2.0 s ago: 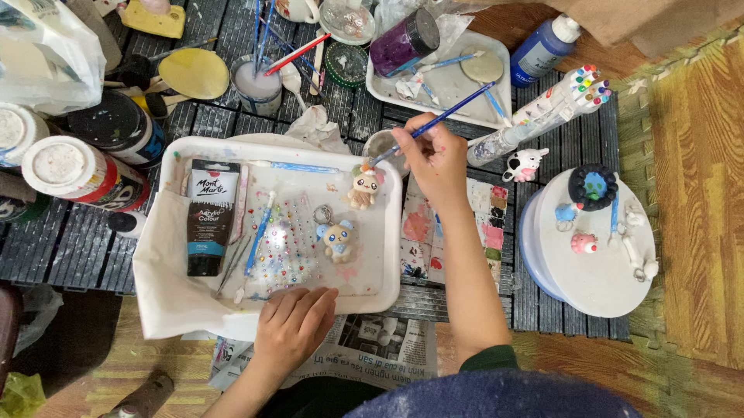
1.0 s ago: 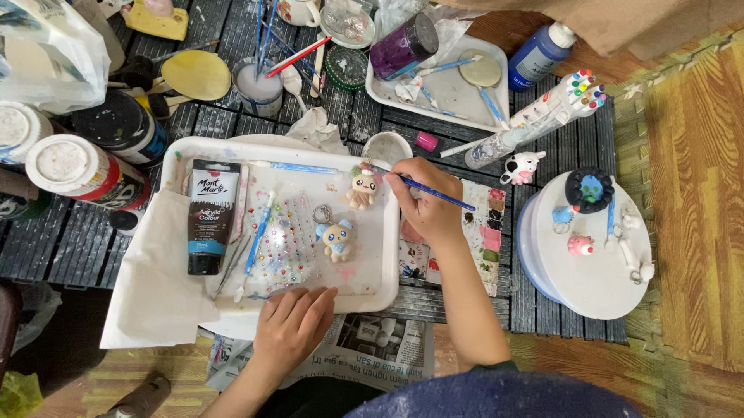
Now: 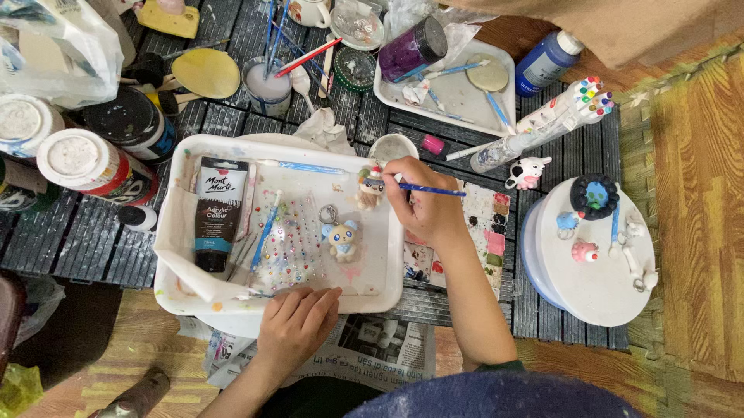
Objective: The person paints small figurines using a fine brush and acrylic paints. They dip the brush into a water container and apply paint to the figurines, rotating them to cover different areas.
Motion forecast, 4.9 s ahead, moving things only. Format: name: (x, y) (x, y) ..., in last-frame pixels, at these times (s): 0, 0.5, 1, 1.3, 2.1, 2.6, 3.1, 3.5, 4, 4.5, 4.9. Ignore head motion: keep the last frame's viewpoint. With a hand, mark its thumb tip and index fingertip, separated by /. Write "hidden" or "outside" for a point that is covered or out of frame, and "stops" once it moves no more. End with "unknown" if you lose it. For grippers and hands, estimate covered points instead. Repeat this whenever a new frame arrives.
dark blue paintbrush: (414, 187) (420, 181) (456, 178) (484, 227) (442, 274) (421, 268) (409, 274) (410, 270) (408, 272) (469, 279) (438, 273)
left hand: (334, 302)/(334, 288) (332, 302)/(335, 287) (332, 302)/(333, 290) (329, 302)/(330, 289) (297, 295)/(298, 282) stops
right hand: (386, 177)/(389, 175) (387, 177)/(393, 171) (430, 164)/(427, 164) (483, 215)/(474, 220) (429, 263)/(429, 258) (407, 257)/(410, 251) (394, 258)/(392, 254) (398, 257)/(395, 253) (395, 261)/(393, 257) (461, 275)/(466, 273) (423, 263)/(423, 258)

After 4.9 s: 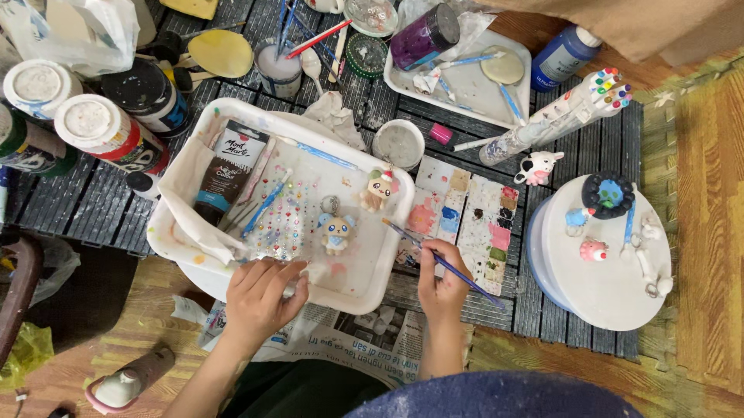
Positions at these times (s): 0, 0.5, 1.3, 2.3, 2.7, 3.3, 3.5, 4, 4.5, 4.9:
dark blue paintbrush: (442, 260) (449, 248) (419, 267) (439, 252) (421, 258) (434, 250) (446, 274) (465, 308) (475, 297) (465, 293)
large white plastic tray: (285, 208) (285, 208) (285, 208) (285, 208) (285, 208) (285, 208) (285, 208) (284, 231) (285, 231) (294, 223)
left hand: (300, 272)/(300, 262) (300, 272)/(300, 262) (301, 270)/(302, 262) (301, 272)/(300, 263) (301, 273)/(300, 263) (301, 276)/(302, 266) (296, 280)/(297, 274) (222, 287)/(216, 286) (259, 300)/(237, 277) (306, 317)/(275, 285)
right hand: (427, 249)/(427, 244) (432, 232)/(432, 229) (407, 249)/(410, 246) (432, 239)/(435, 236) (411, 243)/(417, 241) (425, 238)/(430, 234) (437, 257)/(437, 253) (477, 303)/(461, 298) (462, 288)/(474, 291) (462, 285)/(462, 291)

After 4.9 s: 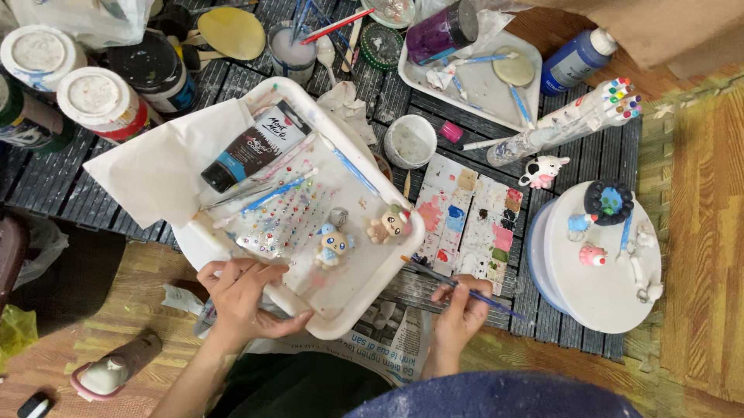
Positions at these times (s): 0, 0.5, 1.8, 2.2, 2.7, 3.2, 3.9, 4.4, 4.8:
dark blue paintbrush: (465, 289) (455, 277) (469, 255) (459, 247) (454, 245) (458, 254) (463, 281) (487, 283) (441, 225)
right hand: (463, 281)/(462, 287) (447, 269)/(448, 270) (463, 247)/(464, 249) (452, 237)/(453, 239) (443, 236)/(448, 237) (448, 243)/(450, 243) (452, 273)/(456, 271) (477, 267)/(476, 266) (441, 214)/(433, 228)

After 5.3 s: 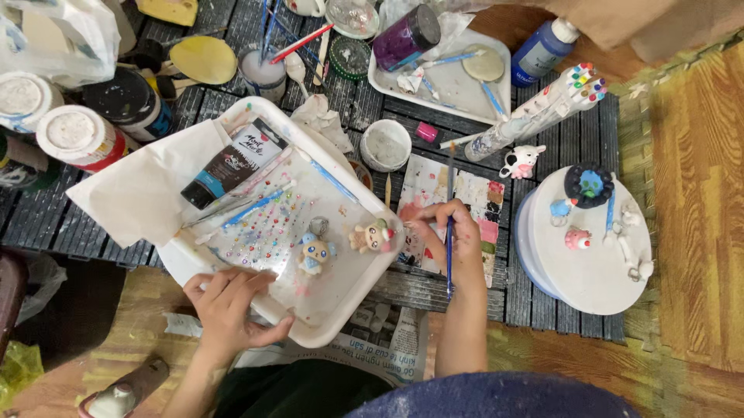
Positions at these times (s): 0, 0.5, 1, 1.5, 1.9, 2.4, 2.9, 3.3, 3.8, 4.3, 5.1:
dark blue paintbrush: (450, 221) (405, 202) (386, 184) (422, 193) (432, 250) (412, 204) (490, 242) (515, 290) (497, 276) (498, 279) (503, 278)
beige figurine keychain with pink and green ears: (372, 237) (354, 229) (345, 223) (344, 221) (340, 217) (337, 213) (339, 216) (349, 209) (356, 209) (354, 208) (357, 203)
left hand: (289, 311)/(269, 279) (301, 265)/(302, 245) (336, 220)/(336, 198) (339, 214)/(339, 201) (330, 206)/(329, 191) (322, 211)/(329, 196) (318, 212)/(327, 193) (330, 202)/(337, 189) (339, 203)/(344, 191) (342, 186)/(344, 172) (343, 189)/(353, 173)
right hand: (416, 222)/(439, 225) (361, 213)/(395, 210) (346, 197)/(376, 193) (406, 186)/(401, 178) (413, 244)/(409, 247) (388, 206)/(387, 206) (478, 236)/(477, 235) (505, 279)/(501, 279) (485, 267)/(480, 266) (492, 270)/(488, 270) (503, 270)/(495, 270)

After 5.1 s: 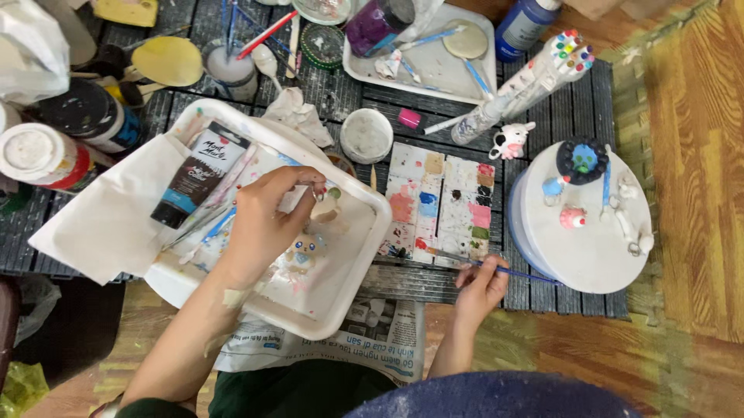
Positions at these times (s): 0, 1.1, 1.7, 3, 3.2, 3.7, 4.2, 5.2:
dark blue paintbrush: (493, 267) (394, 222) (418, 223) (485, 259) (491, 281) (485, 281) (490, 270) (411, 223)
right hand: (492, 259)/(484, 259) (370, 219)/(377, 218) (398, 216)/(404, 212) (473, 250)/(473, 247) (476, 271)/(476, 270) (468, 267)/(467, 268) (483, 260)/(475, 264) (399, 221)/(397, 217)

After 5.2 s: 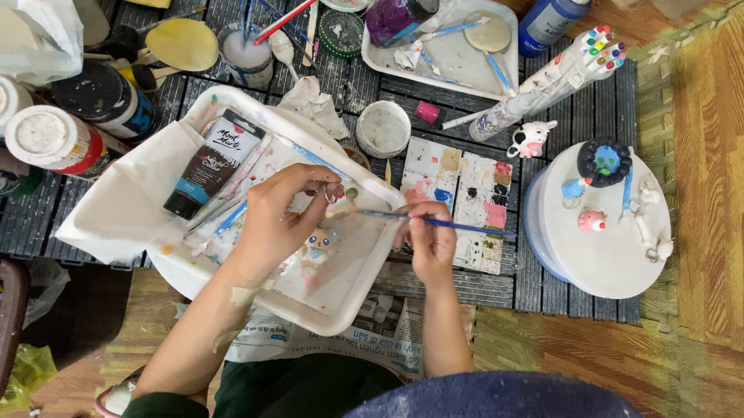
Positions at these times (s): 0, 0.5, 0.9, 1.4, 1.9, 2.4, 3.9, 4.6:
dark blue paintbrush: (425, 221) (427, 226) (407, 239) (415, 231) (417, 221) (421, 217) (424, 234) (376, 284)
right hand: (413, 217)/(411, 213) (408, 224)/(409, 219) (385, 230)/(387, 226) (393, 226)/(395, 223) (399, 218)/(401, 214) (408, 215)/(408, 213) (406, 225)/(407, 222) (360, 273)/(367, 266)

